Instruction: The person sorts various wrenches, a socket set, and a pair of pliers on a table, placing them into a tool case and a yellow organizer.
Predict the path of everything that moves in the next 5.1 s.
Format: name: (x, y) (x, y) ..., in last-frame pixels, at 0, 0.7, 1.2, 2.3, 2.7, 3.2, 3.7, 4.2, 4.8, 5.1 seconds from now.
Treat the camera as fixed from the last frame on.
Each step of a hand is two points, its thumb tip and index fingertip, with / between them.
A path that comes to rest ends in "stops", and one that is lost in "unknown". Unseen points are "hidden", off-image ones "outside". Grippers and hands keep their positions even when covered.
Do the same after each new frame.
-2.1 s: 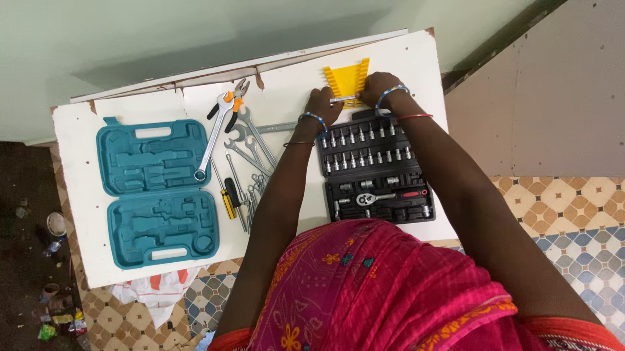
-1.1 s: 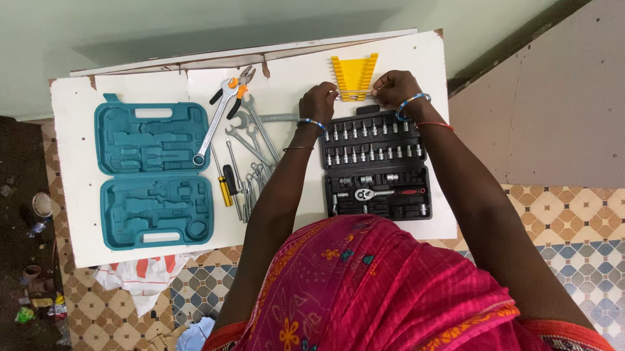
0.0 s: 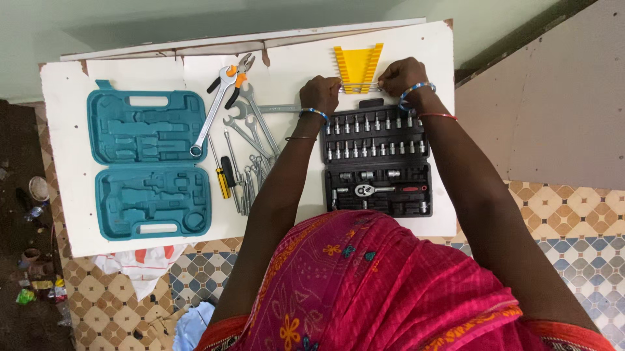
small silver combination wrench: (359, 85) (360, 85) (357, 85) (343, 99) stops
longer silver combination wrench: hidden hidden hidden (251, 194) (251, 194) (251, 194) (250, 186) (253, 185) (292, 196) (307, 205)
left hand: (338, 85)/(339, 82) (340, 84)/(339, 83) (337, 87)/(331, 83) (308, 201)/(307, 196) (264, 208)/(263, 204) (267, 195)/(261, 190) (268, 191)/(263, 191) (268, 189)/(265, 191) (300, 201)/(301, 201) (311, 205)/(314, 205)
right hand: (381, 83)/(383, 81) (379, 85)/(383, 79) (376, 85)/(383, 78) (316, 169)/(313, 161) (315, 193)/(315, 188) (316, 192)/(317, 187) (315, 191)/(316, 187) (316, 192)/(318, 187) (318, 190)/(318, 186) (316, 188)/(311, 188)

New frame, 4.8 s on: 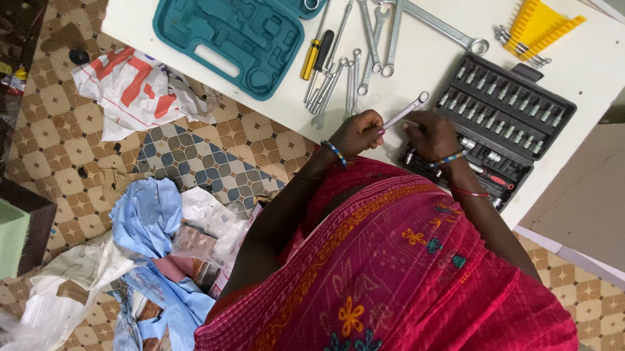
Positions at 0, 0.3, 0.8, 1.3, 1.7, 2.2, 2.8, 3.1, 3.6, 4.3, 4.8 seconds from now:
longer silver combination wrench: (400, 115) (416, 133) (416, 110) (394, 100) (388, 105) (386, 97) (384, 98) (382, 90) stops
short silver combination wrench: (350, 91) (350, 91) (350, 91) (350, 91) (350, 91) (350, 91) (350, 91) (352, 81) (405, 123) (501, 126) (490, 123)
left hand: (382, 129)/(381, 130) (393, 138)/(393, 141) (340, 115)/(342, 114) (423, 159)/(417, 158) (442, 263)/(452, 252) (474, 200)/(499, 158) (348, 108)/(338, 98) (340, 104)/(334, 99) (373, 129)/(370, 127) (432, 112)/(438, 106) (428, 115)/(427, 115)
right hand: (407, 129)/(407, 126) (422, 123)/(412, 121) (429, 92)/(430, 94) (394, 87)/(406, 84) (393, 84)/(411, 72) (389, 83)/(410, 68) (392, 88)/(407, 66) (385, 100)/(397, 77) (414, 108)/(416, 98) (493, 142)/(493, 135) (471, 140)/(468, 137)

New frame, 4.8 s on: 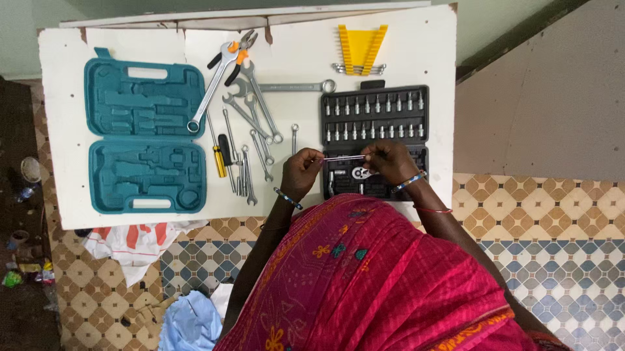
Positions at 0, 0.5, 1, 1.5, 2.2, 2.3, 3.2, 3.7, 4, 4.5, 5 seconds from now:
short silver combination wrench: (344, 158) (358, 110) (362, 50) (362, 40) (362, 43) (361, 43) (359, 51) stops
left hand: (322, 159)/(322, 157) (332, 120)/(331, 113) (337, 63)/(337, 56) (338, 54)/(338, 47) (337, 51)/(338, 47) (338, 52)/(338, 48) (334, 56)/(335, 57) (333, 56)/(333, 58) (332, 56)/(333, 58) (331, 58)/(332, 59) (325, 58)/(325, 49)
right hand: (368, 156)/(364, 154) (386, 119)/(382, 114) (391, 65)/(389, 59) (391, 53)/(388, 47) (390, 56)/(389, 51) (391, 56)/(389, 51) (384, 59)/(384, 54) (381, 55)/(382, 52) (380, 55)/(385, 50) (380, 57)/(391, 53) (388, 54)/(386, 46)

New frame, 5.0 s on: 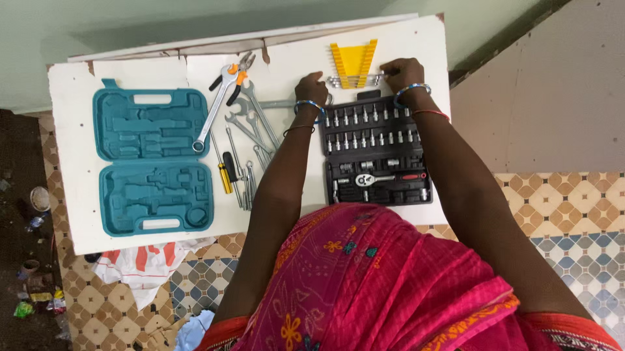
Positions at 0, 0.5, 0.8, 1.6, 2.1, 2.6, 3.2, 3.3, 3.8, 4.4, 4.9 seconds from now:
longer silver combination wrench: hidden hidden hidden (297, 168) (297, 168) (297, 168) (297, 168) (299, 165) (303, 168) (321, 177) (345, 167)
left hand: (324, 82)/(323, 73) (317, 92)/(320, 85) (317, 108)/(319, 102) (284, 181)/(285, 176) (279, 204)/(276, 198) (292, 202)/(288, 197) (305, 189)/(295, 185) (305, 188)/(297, 185) (306, 188)/(300, 186) (306, 192)/(308, 192) (316, 172)/(317, 165)
right hand: (385, 77)/(383, 69) (389, 75)/(384, 66) (389, 78)/(388, 65) (315, 181)/(309, 173) (322, 190)/(320, 183) (321, 187)/(320, 181) (323, 187)/(321, 179) (323, 188)/(320, 180) (323, 186)/(320, 178) (343, 164)/(339, 154) (376, 160)/(374, 154)

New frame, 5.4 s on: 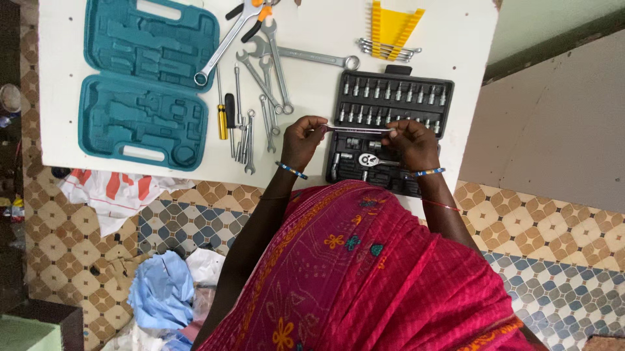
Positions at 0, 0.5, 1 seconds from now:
longer silver combination wrench: (358, 130) (384, 81) (391, 43)
left hand: (324, 128)/(326, 122) (347, 74)/(348, 68) (361, 30)/(362, 25)
right hand: (392, 132)/(389, 127) (419, 87)/(419, 83) (424, 52)/(427, 43)

